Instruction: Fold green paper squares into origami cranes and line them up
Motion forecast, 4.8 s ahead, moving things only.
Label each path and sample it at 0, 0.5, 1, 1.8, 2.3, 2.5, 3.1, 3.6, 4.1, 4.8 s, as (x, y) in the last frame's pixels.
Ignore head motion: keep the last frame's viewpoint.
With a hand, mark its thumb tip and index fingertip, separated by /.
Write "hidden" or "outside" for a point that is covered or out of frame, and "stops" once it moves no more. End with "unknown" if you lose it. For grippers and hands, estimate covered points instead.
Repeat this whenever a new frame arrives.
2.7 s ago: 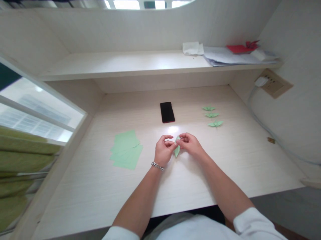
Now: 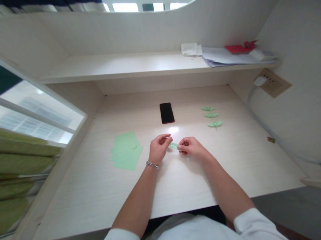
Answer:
green folded origami paper: (174, 146) (177, 138) (177, 141) (177, 142) (177, 145) (178, 146) (178, 146) (177, 144) stops
left hand: (171, 139)/(169, 136) (178, 144)/(175, 141) (176, 143)/(173, 139) (176, 143)/(174, 141) (176, 145)/(175, 143) (176, 146)/(176, 144) (178, 146)/(176, 144) (178, 147)/(174, 142) stops
right hand: (177, 147)/(179, 149) (179, 138)/(181, 133) (177, 141)/(179, 137) (177, 143)/(179, 140) (179, 146)/(178, 143) (180, 144)/(178, 144) (178, 146)/(177, 144) (178, 146)/(180, 142) (176, 144)/(181, 140) (176, 144)/(180, 139)

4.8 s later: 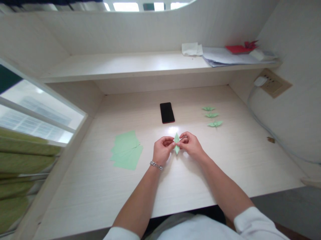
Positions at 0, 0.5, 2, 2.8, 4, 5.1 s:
right hand: (176, 144)/(180, 139) (177, 141)/(180, 135) (177, 142)/(175, 140) (179, 143)/(178, 142) (175, 143)/(176, 143) (179, 138)/(179, 140)

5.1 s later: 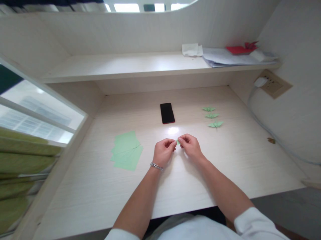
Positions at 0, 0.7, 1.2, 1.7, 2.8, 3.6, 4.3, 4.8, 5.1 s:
green folded origami paper: (178, 143) (174, 137) (175, 137) (176, 138) (177, 143) (180, 143) (175, 141) (176, 143) (177, 144)

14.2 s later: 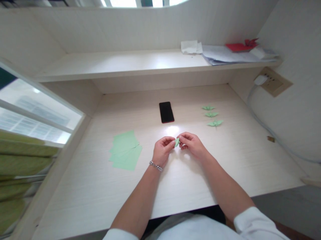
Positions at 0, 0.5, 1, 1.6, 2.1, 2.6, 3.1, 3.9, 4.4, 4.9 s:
left hand: (176, 142)/(174, 140) (177, 142)/(176, 140) (176, 142)/(174, 139) (179, 142)/(177, 144) (174, 139)/(174, 141) (176, 142)/(176, 140) (176, 140)/(176, 141) (177, 142)/(175, 148) (173, 139)/(174, 145) (174, 140)/(174, 146)
right hand: (180, 138)/(178, 139) (180, 138)/(179, 139) (180, 137)/(179, 141) (180, 140)/(178, 141) (180, 138)/(178, 140) (180, 140)/(180, 135) (179, 141)/(176, 141) (178, 143)/(179, 148) (181, 138)/(181, 142) (181, 138)/(181, 143)

